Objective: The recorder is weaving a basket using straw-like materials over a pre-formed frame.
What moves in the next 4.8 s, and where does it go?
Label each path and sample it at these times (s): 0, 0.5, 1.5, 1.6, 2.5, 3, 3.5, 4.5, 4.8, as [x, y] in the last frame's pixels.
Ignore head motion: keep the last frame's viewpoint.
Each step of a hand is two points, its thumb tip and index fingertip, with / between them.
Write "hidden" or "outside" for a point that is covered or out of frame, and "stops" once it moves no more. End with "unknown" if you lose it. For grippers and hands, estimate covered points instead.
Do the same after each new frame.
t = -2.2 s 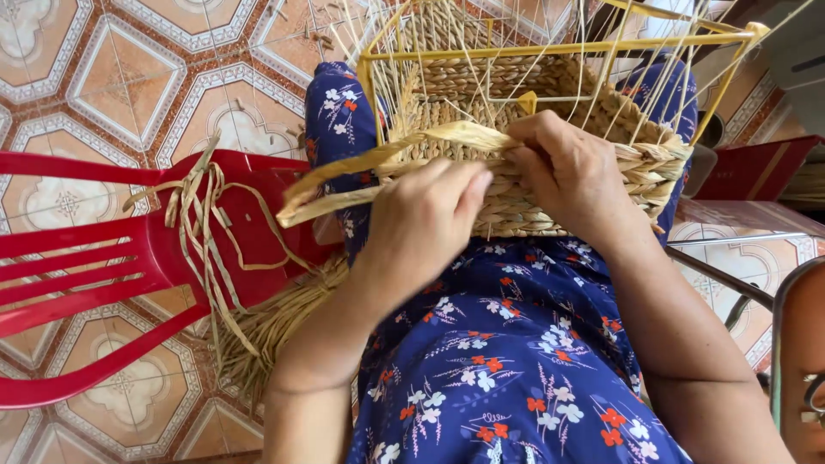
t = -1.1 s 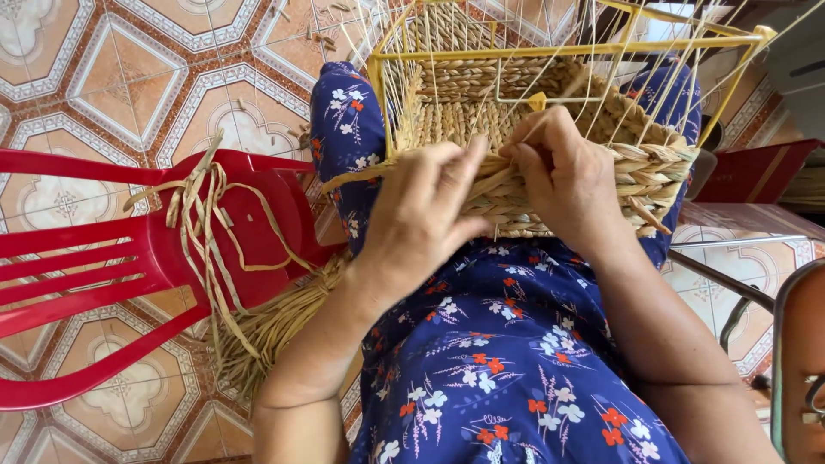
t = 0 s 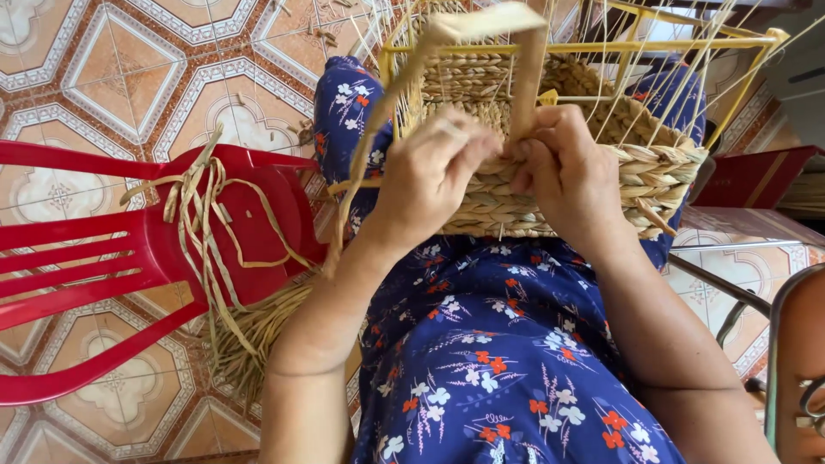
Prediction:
pale straw weaving strand: [432, 36] [403, 156] [384, 125] [390, 94] [403, 161] [392, 176] [443, 142] [395, 170] [394, 168]
left hand: [494, 149]/[494, 145] [423, 170]/[412, 149] [461, 138]/[477, 122] [473, 126]/[495, 100] [399, 170]/[396, 149] [386, 180]/[385, 180] [453, 139]/[465, 124] [409, 194]/[384, 170] [387, 200]/[376, 188]
right hand: [523, 144]/[525, 129] [496, 137]/[501, 131] [488, 146]/[492, 133] [498, 142]/[501, 133] [488, 135]/[487, 130] [463, 164]/[459, 145] [473, 141]/[473, 127] [454, 133]/[463, 120] [445, 167]/[438, 139]

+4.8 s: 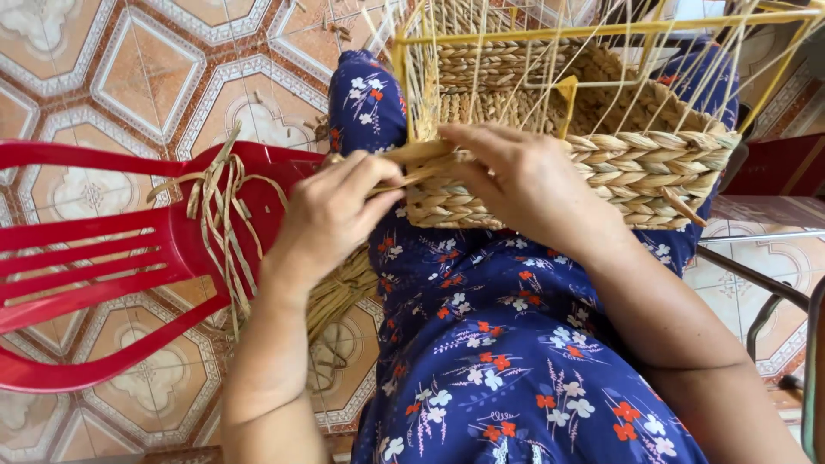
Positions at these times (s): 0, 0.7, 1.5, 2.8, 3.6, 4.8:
woven basket with yellow wire frame: [565, 113] [561, 117] [564, 117] [557, 125] [543, 118] [625, 118]
pale straw weaving strand: [406, 157] [369, 56] [397, 172] [480, 105] [333, 145] [391, 144]
left hand: [398, 190]/[388, 178] [426, 115]/[436, 100] [392, 158]/[371, 136] [399, 109]/[418, 88] [247, 122]/[283, 110] [354, 109]/[370, 104]
right hand: [459, 157]/[451, 128] [461, 130]/[460, 119] [442, 132]/[452, 122] [415, 135]/[421, 130] [526, 134]/[512, 128] [456, 141]/[468, 121]

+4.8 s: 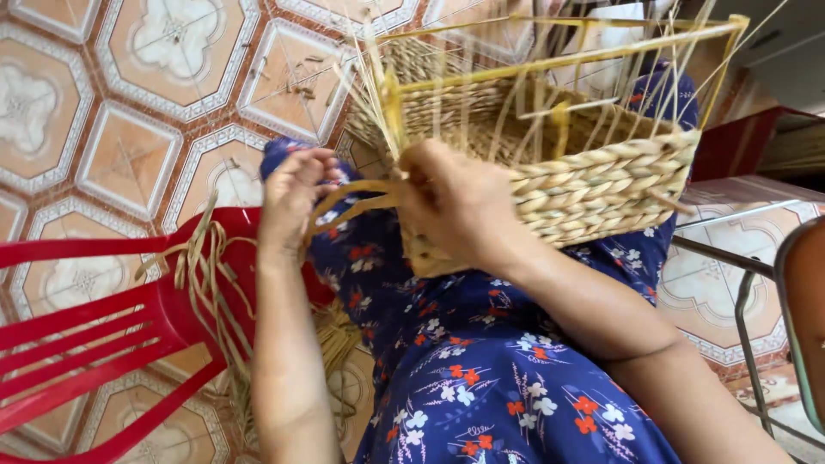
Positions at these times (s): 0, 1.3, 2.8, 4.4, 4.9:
woven basket with yellow wire frame: [541, 142] [451, 158] [443, 156] hidden hidden
pale straw weaving strand: [355, 193] [552, 243] [523, 135] [524, 254] [524, 254]
long brown straw strand: [206, 290] [206, 290] [206, 290] [203, 254] [195, 256]
left hand: [323, 168]/[339, 161] [325, 190]/[308, 177] [574, 122]/[592, 128] [195, 277]/[183, 271] [201, 261]/[195, 266]
right hand: [404, 183]/[410, 165] [614, 142]/[610, 126] [602, 134]/[601, 130] unknown

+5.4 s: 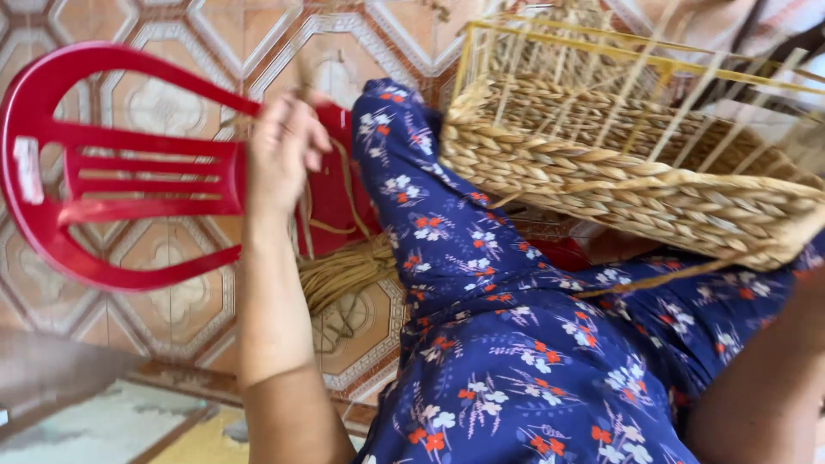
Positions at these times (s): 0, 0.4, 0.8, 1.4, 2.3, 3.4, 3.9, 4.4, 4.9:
woven basket with yellow wire frame: [632, 142] [665, 143] [665, 143] [665, 143] [665, 143] [621, 146] [639, 145] [627, 144] [616, 147]
pale straw weaving strand: [664, 277] [664, 277] [664, 277] [664, 277] [664, 277] [743, 271] [757, 194] [792, 108] [737, 137]
long brown straw strand: [304, 110] [618, 213] [663, 232] [671, 231] [660, 190] [647, 206] [668, 216] [665, 206] [643, 214]
left hand: [302, 105]/[319, 102] [575, 211]/[588, 220] [619, 212]/[623, 231] [693, 192]/[694, 178] [666, 126]/[662, 126] [746, 209]/[737, 197] [688, 192]/[689, 186] [723, 196]/[729, 202] [811, 210]/[813, 205]
right hand: [812, 217]/[815, 196] [661, 210]/[655, 158] [685, 212]/[679, 199] [670, 210]/[664, 215] outside [787, 196]/[805, 197] [821, 197]/outside [786, 189]/[791, 180] [763, 186]/[770, 175]

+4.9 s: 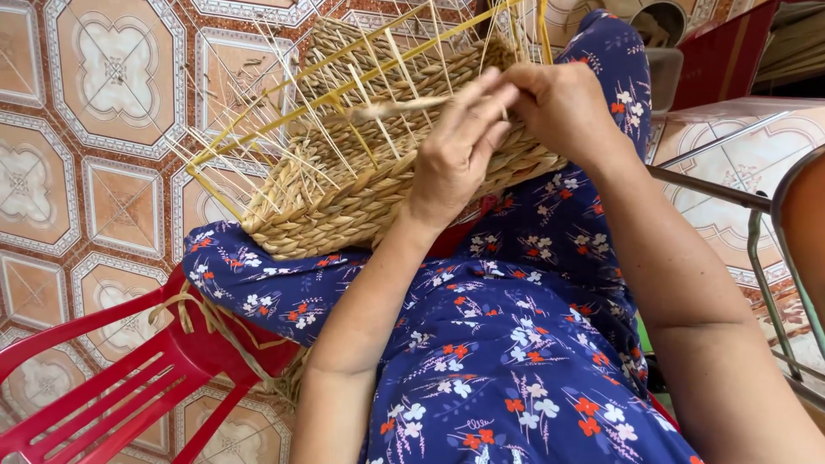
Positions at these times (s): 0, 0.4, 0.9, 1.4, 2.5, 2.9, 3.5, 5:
long brown straw strand: [393, 219] [389, 222] [475, 117] [375, 197] [364, 220] [333, 240] [302, 257] [332, 255]
left hand: [515, 116]/[520, 107] [517, 156]/[502, 103] [459, 128]/[457, 110] [474, 100]/[484, 88] [469, 123]/[431, 73] [438, 145]/[424, 138] [435, 155]/[426, 160] [467, 165]/[445, 128]
right hand: [511, 91]/[506, 81] [517, 75]/[520, 68] [497, 122]/[484, 99] [503, 94]/[501, 82] [492, 93]/[489, 90] [489, 99]/[496, 88] [476, 135]/[463, 108] [470, 105]/[482, 96]

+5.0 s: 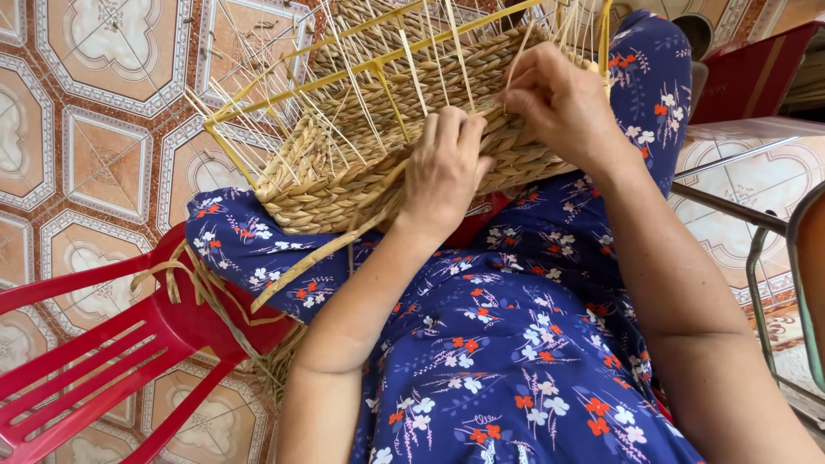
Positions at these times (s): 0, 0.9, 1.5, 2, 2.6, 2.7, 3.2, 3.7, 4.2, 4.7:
long brown straw strand: [348, 238] [328, 96] [332, 187] [322, 172] [326, 174] [324, 179] [324, 184] [347, 211] [328, 201] [330, 193]
left hand: [493, 160]/[478, 120] [472, 103]/[478, 87] [436, 134]/[434, 114] [443, 143]/[442, 129] [436, 150]/[428, 139] [448, 122]/[451, 105] [444, 135]/[424, 102] [417, 173]/[406, 172] [412, 193]/[401, 183] [440, 132]/[439, 129]
right hand: [506, 100]/[520, 92] [493, 104]/[494, 91] [480, 111]/[473, 106] [489, 83]/[494, 79] [461, 112]/[466, 100] [468, 112]/[469, 98] [454, 112]/[464, 117] [453, 110]/[459, 103] [456, 106]/[458, 92] [476, 98]/[471, 87]

